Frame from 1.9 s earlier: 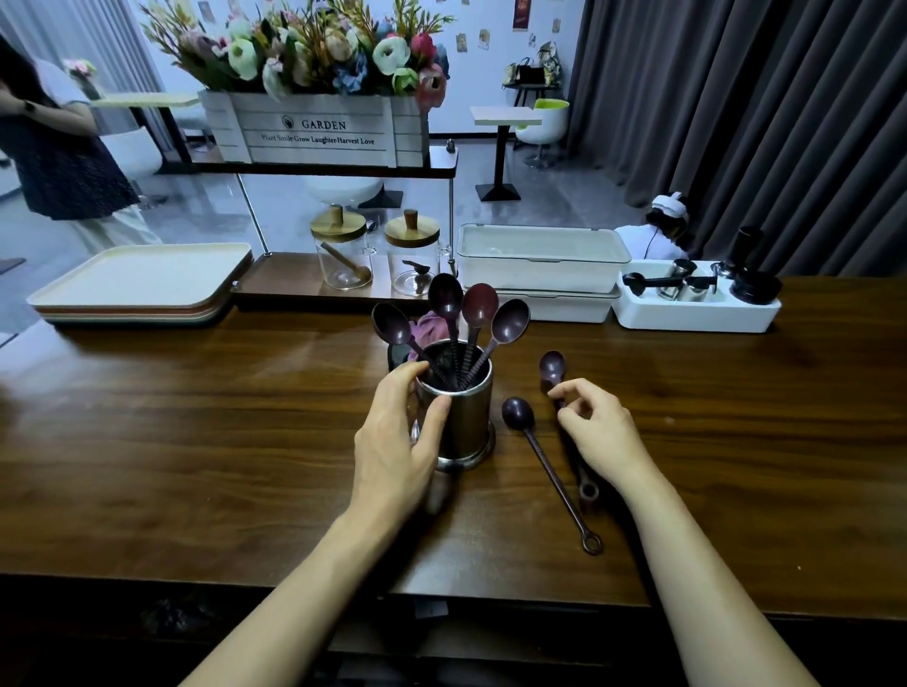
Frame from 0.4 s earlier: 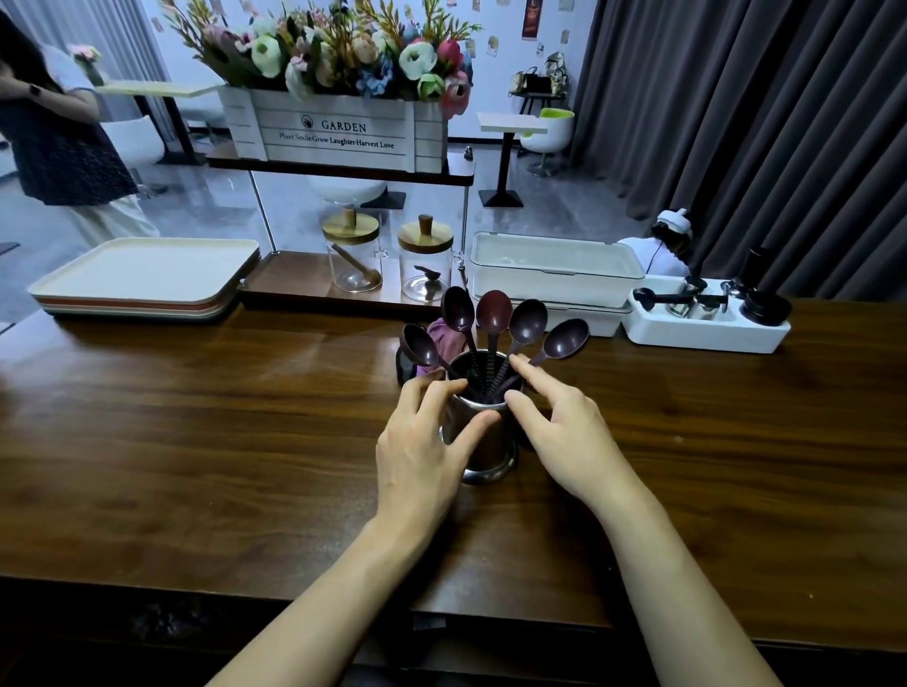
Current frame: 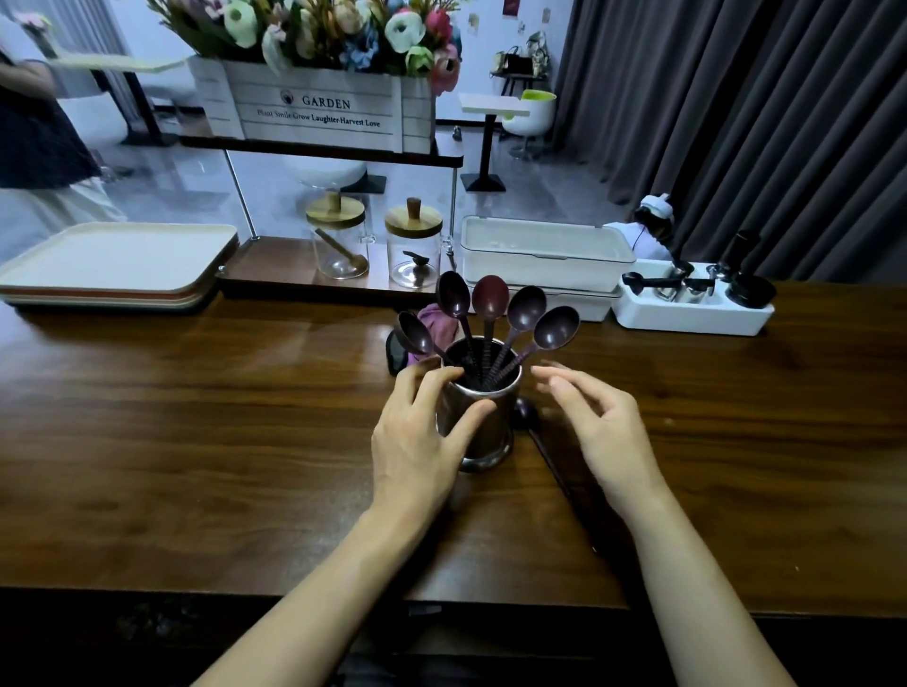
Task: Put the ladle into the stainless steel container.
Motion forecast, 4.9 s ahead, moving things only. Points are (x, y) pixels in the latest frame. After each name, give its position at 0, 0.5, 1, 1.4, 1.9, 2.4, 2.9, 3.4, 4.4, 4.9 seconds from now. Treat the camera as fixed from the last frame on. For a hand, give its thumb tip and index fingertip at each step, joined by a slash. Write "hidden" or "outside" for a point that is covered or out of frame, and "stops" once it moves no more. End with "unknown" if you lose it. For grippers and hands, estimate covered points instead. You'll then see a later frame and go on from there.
dark ladle with ring-ended handle: (554, 472) (545, 449) (556, 439) (566, 431) (603, 335) (600, 322) (538, 345) (525, 362) (529, 360) (523, 355)
left hand: (487, 402)/(459, 371) (460, 397)/(453, 356) (462, 403)/(451, 362) (464, 404)/(450, 368) (476, 407)/(460, 376) (477, 404)/(461, 372) (476, 404)/(460, 373) (476, 404)/(462, 375) (468, 410)/(459, 367) (468, 411)/(451, 359)
right hand: (554, 382)/(535, 367) (538, 446)/(538, 415) (556, 432)/(540, 412) (586, 402)/(568, 386) (621, 321)/(616, 304) (619, 316)/(614, 296) (535, 358)/(524, 349) (517, 380)/(509, 359) (497, 412)/(509, 371) (495, 407)/(503, 368)

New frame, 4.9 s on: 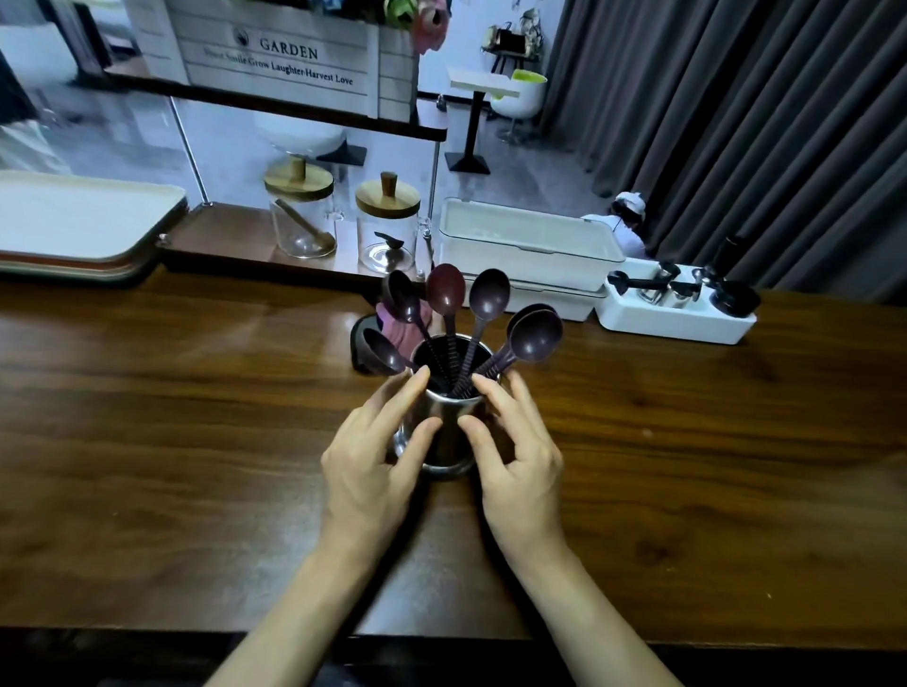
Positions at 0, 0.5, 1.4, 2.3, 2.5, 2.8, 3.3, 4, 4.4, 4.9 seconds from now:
dark ladle with ring-ended handle: (502, 363) (477, 347) (280, 257) (204, 134) (208, 131) (206, 126) (212, 131) (198, 133) (198, 133) hidden
stainless steel utensil container: (446, 411) (427, 394) (261, 325) (200, 206) (208, 200) (210, 194) (221, 198) stops
folded purple and gray cloth: (393, 333) (393, 333) (393, 333) (393, 333) (393, 333) (393, 333) (393, 333) (393, 333) (403, 330) (522, 377)
left hand: (437, 423)/(420, 365) (394, 400)/(383, 348) (219, 319)/(191, 260) (146, 183)/(142, 149) (155, 175)/(152, 144) (160, 169)/(158, 143) (177, 172)/(177, 149) (216, 273)/(220, 259) (376, 313)/(404, 290) (515, 380)/(511, 362)
right hand: (468, 419)/(479, 376) (442, 407)/(482, 357) (254, 334)/(295, 276) (154, 192)/(218, 165) (165, 184)/(226, 158) (153, 181)/(221, 151) (180, 183)/(227, 141) (320, 318)/(329, 295) (374, 344)/(399, 323) (533, 390)/(538, 362)

